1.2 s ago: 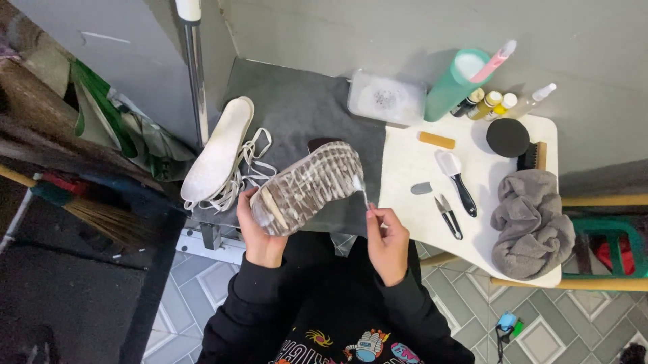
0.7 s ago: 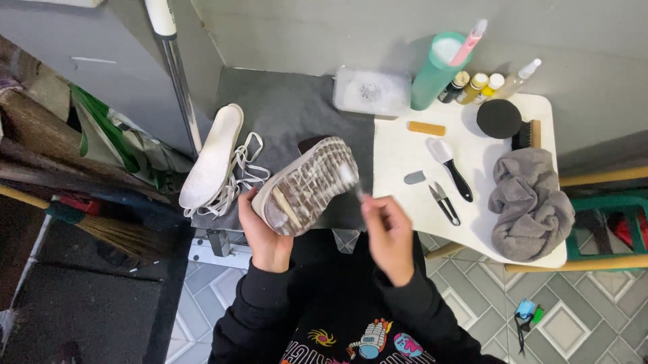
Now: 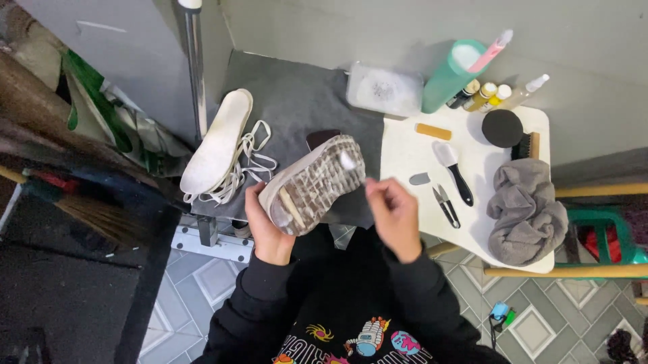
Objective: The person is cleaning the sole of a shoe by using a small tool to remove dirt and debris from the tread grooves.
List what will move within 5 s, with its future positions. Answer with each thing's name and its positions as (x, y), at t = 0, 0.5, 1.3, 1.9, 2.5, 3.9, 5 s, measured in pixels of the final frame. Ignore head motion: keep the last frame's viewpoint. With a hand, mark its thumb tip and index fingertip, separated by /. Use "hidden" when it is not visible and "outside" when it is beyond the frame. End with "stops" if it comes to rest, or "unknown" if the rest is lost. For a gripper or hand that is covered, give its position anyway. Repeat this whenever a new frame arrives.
small white-headed toothbrush: (360, 176) (350, 179) (346, 172) (347, 162) (359, 188) (340, 215) (332, 205)
right hand: (368, 184)/(363, 189) (357, 192)/(357, 198) (354, 186)/(354, 188) (356, 171)/(354, 177) (368, 194)/(367, 202) (353, 225)/(352, 229) (343, 217)/(342, 220)

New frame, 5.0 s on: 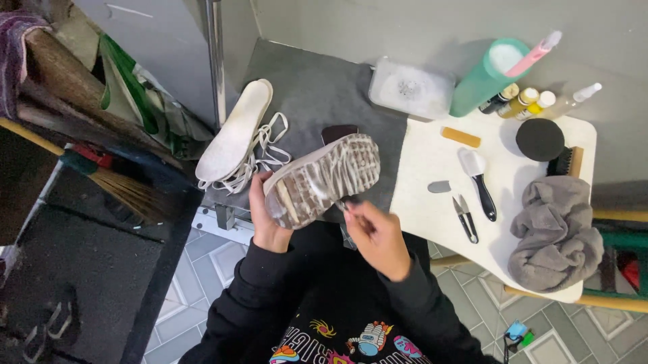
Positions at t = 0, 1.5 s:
small white-headed toothbrush: (338, 203) (329, 225)
right hand: (349, 216)/(347, 220) (340, 235)/(338, 234)

